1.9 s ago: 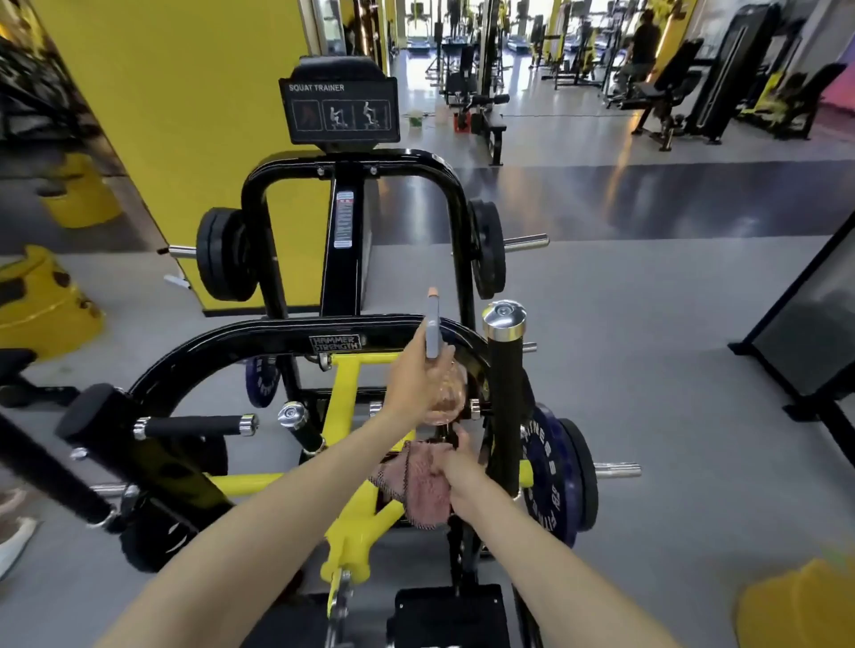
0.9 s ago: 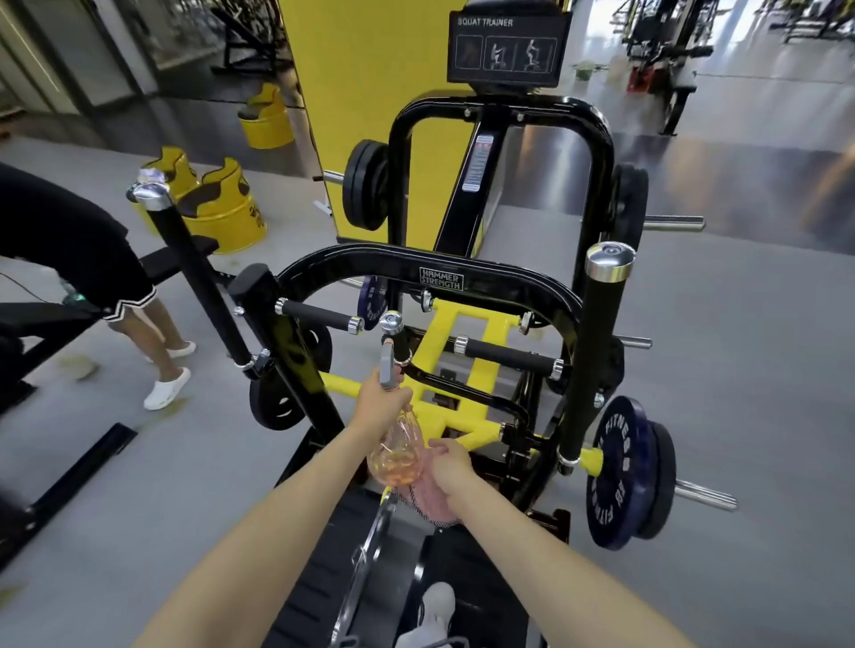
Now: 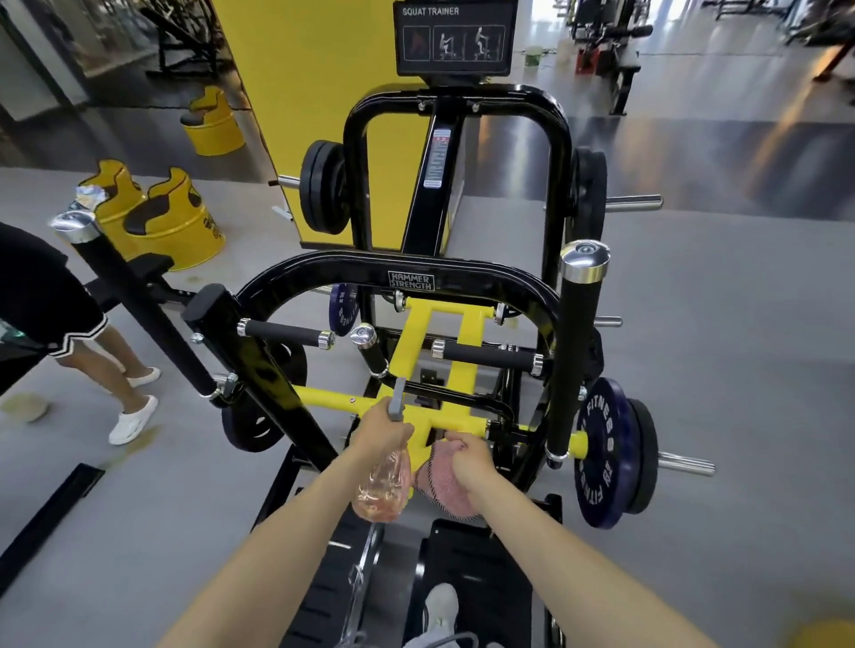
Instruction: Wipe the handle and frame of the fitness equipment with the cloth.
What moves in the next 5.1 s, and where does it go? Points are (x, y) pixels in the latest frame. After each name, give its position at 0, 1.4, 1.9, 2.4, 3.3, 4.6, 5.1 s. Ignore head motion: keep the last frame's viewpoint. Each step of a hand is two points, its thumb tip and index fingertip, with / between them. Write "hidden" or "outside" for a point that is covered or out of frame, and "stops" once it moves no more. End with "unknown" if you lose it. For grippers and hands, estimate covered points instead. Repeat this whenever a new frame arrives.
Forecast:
pink spray bottle: (385, 472) (538, 300) (570, 307) (603, 315) stops
pink cleaning cloth: (444, 478) (470, 412) (488, 411) (484, 421) (340, 365) (356, 350) (355, 348)
left hand: (408, 432)/(404, 418) (577, 269)/(570, 263) unknown
right hand: (459, 451)/(442, 439) (491, 388)/(489, 373) (508, 393)/(502, 369) (496, 396)/(488, 383) (406, 369)/(402, 367) (391, 336)/(385, 346) (401, 336)/(389, 339)

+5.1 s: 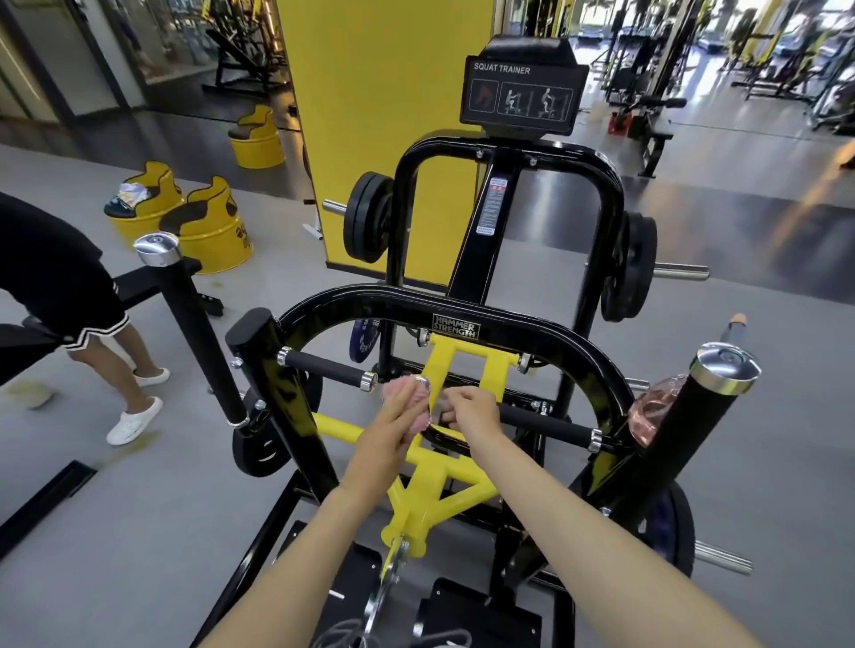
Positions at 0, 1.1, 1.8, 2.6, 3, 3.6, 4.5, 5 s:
pink cleaning cloth: (407, 401) (387, 456) (399, 430) (396, 402) (400, 420) (398, 386) (433, 385) (412, 401)
left hand: (415, 425)/(426, 391) (381, 431)/(394, 440) (403, 399)/(408, 411) (392, 398)/(406, 403) (413, 411)/(411, 410) (412, 380)/(424, 388) (431, 439)/(427, 437) (430, 388)/(424, 388)
right hand: (455, 393)/(442, 394) (420, 415)/(425, 387) (450, 410)/(429, 387) (406, 396)/(428, 387) (404, 396)/(426, 386) (405, 395)/(429, 379) (474, 440)/(471, 421) (465, 402)/(444, 396)

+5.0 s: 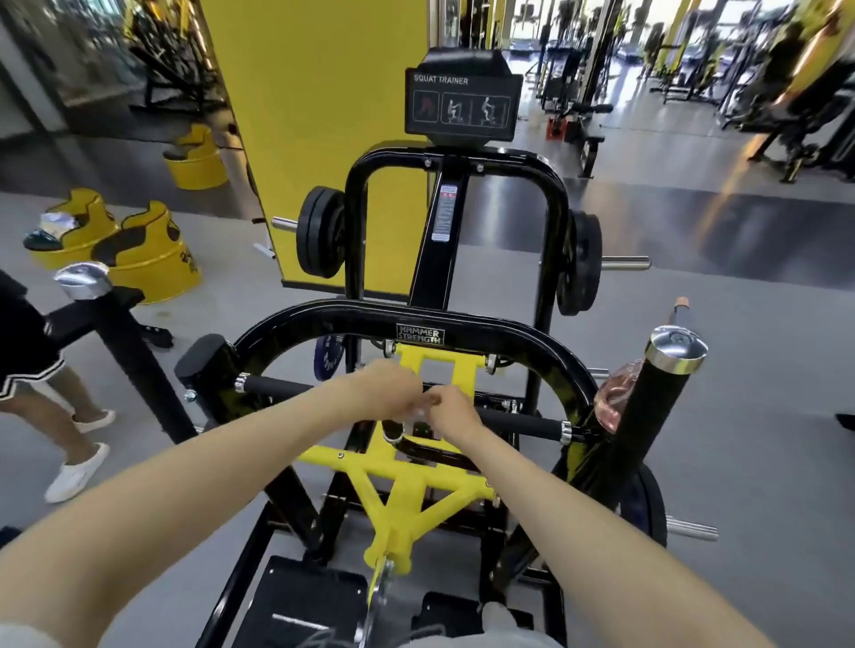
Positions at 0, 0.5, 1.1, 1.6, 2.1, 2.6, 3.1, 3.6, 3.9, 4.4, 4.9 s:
pink cleaning cloth: (382, 415) (361, 435) (405, 442) (383, 439) (363, 408) (330, 435) (360, 421) (380, 454) (383, 457) (429, 451) (408, 424)
left hand: (400, 399)/(394, 400) (343, 414)/(358, 407) (379, 432)/(385, 425) (376, 429)/(384, 414) (396, 430)/(402, 394) (330, 444)/(341, 430) (363, 426)/(372, 425) (379, 437)/(396, 431) (380, 453)/(399, 438) (423, 463)/(437, 448) (398, 465)/(402, 438)
right hand: (437, 410)/(415, 406) (391, 420)/(382, 381) (387, 417)/(381, 391) (376, 414)/(378, 396) (412, 347)/(392, 383) (417, 375)/(403, 397) (416, 390)/(401, 408) (434, 459)/(423, 446) (434, 463)/(421, 438) (456, 480)/(442, 442) (493, 489)/(485, 455)

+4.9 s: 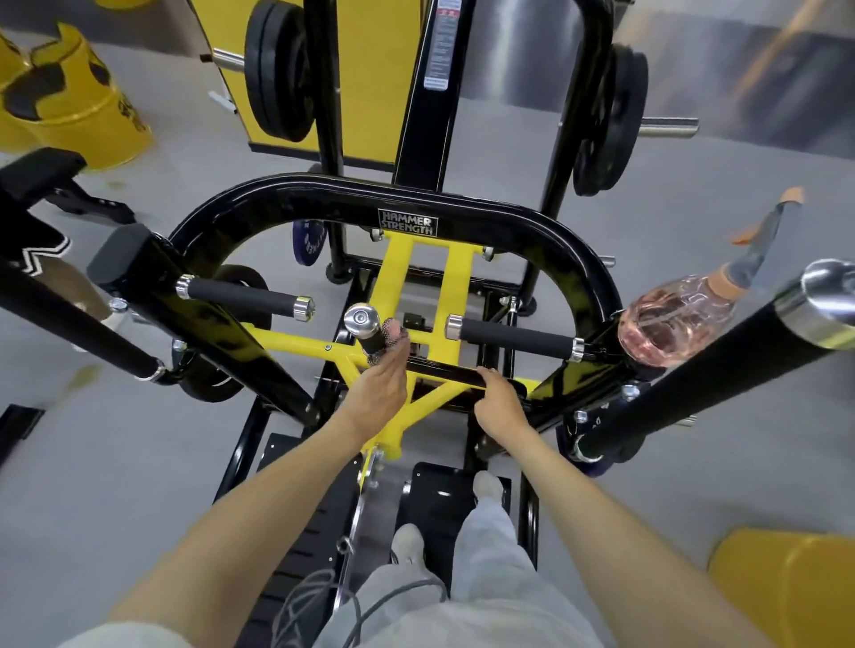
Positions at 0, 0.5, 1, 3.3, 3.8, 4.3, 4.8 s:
pink cleaning cloth: (393, 334) (444, 368) (502, 368) hidden hidden (441, 358) (379, 364)
left hand: (382, 379)/(387, 350) (444, 407)/(457, 359) (519, 407)/(533, 380) unknown
right hand: (487, 405)/(479, 367) (520, 411)/(531, 373) (530, 412)/(542, 381) (530, 425)/(537, 409) (536, 420)/(543, 400) (501, 412)/(506, 370) (496, 406)/(509, 368)

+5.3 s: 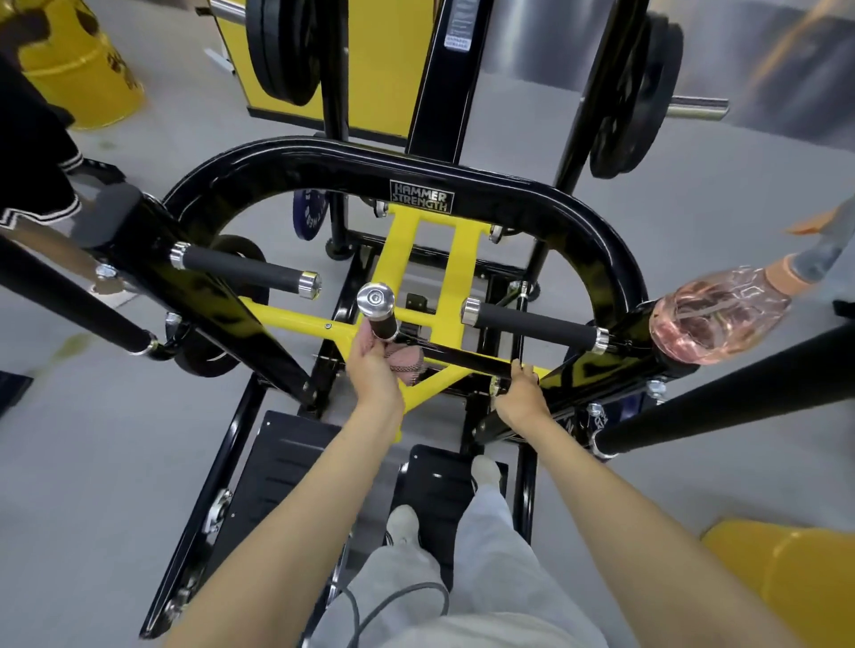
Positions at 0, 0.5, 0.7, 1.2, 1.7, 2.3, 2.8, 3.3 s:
pink cleaning cloth: (398, 358) (451, 372) (509, 388) (517, 393) (391, 370) (459, 371) (517, 384) (508, 381)
left hand: (383, 341)/(382, 322) (431, 356)/(449, 362) (498, 379)/(519, 387) (503, 390)/(509, 382) (383, 353)/(394, 340) (473, 380)/(481, 352) (523, 397)/(526, 395) (522, 393)/(518, 393)
right hand: (507, 400)/(520, 359) (524, 405)/(517, 361) (526, 399)/(536, 364) (534, 401)/(530, 360) (521, 404)/(519, 360) (527, 420)/(536, 365) (548, 382)/(537, 354) (535, 400)/(531, 373)

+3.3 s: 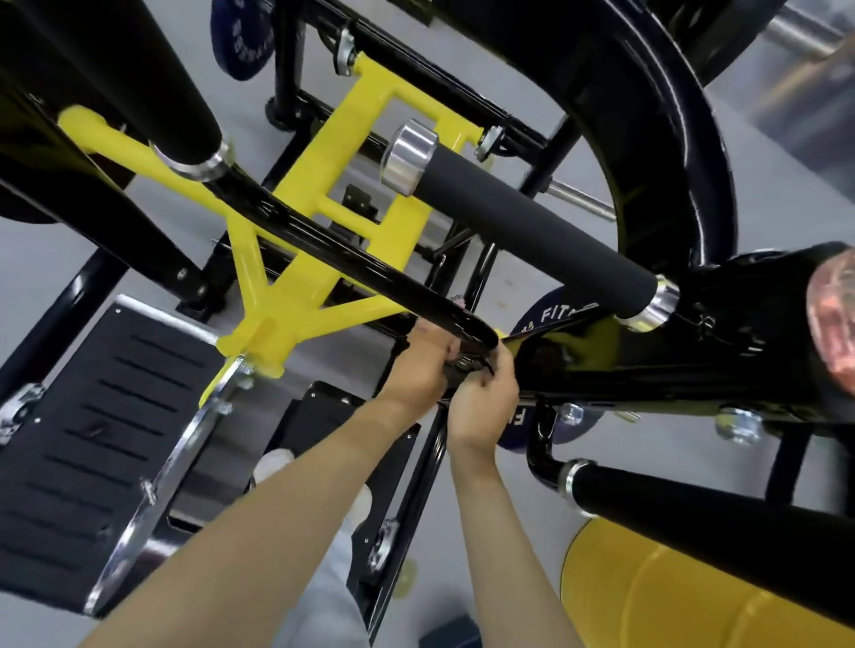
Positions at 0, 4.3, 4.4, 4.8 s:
pink cleaning cloth: (448, 334) hidden (456, 317) (426, 375)
right hand: (480, 372)/(486, 331) (450, 391)/(463, 346) (452, 391)/(465, 342) (438, 396)/(468, 354)

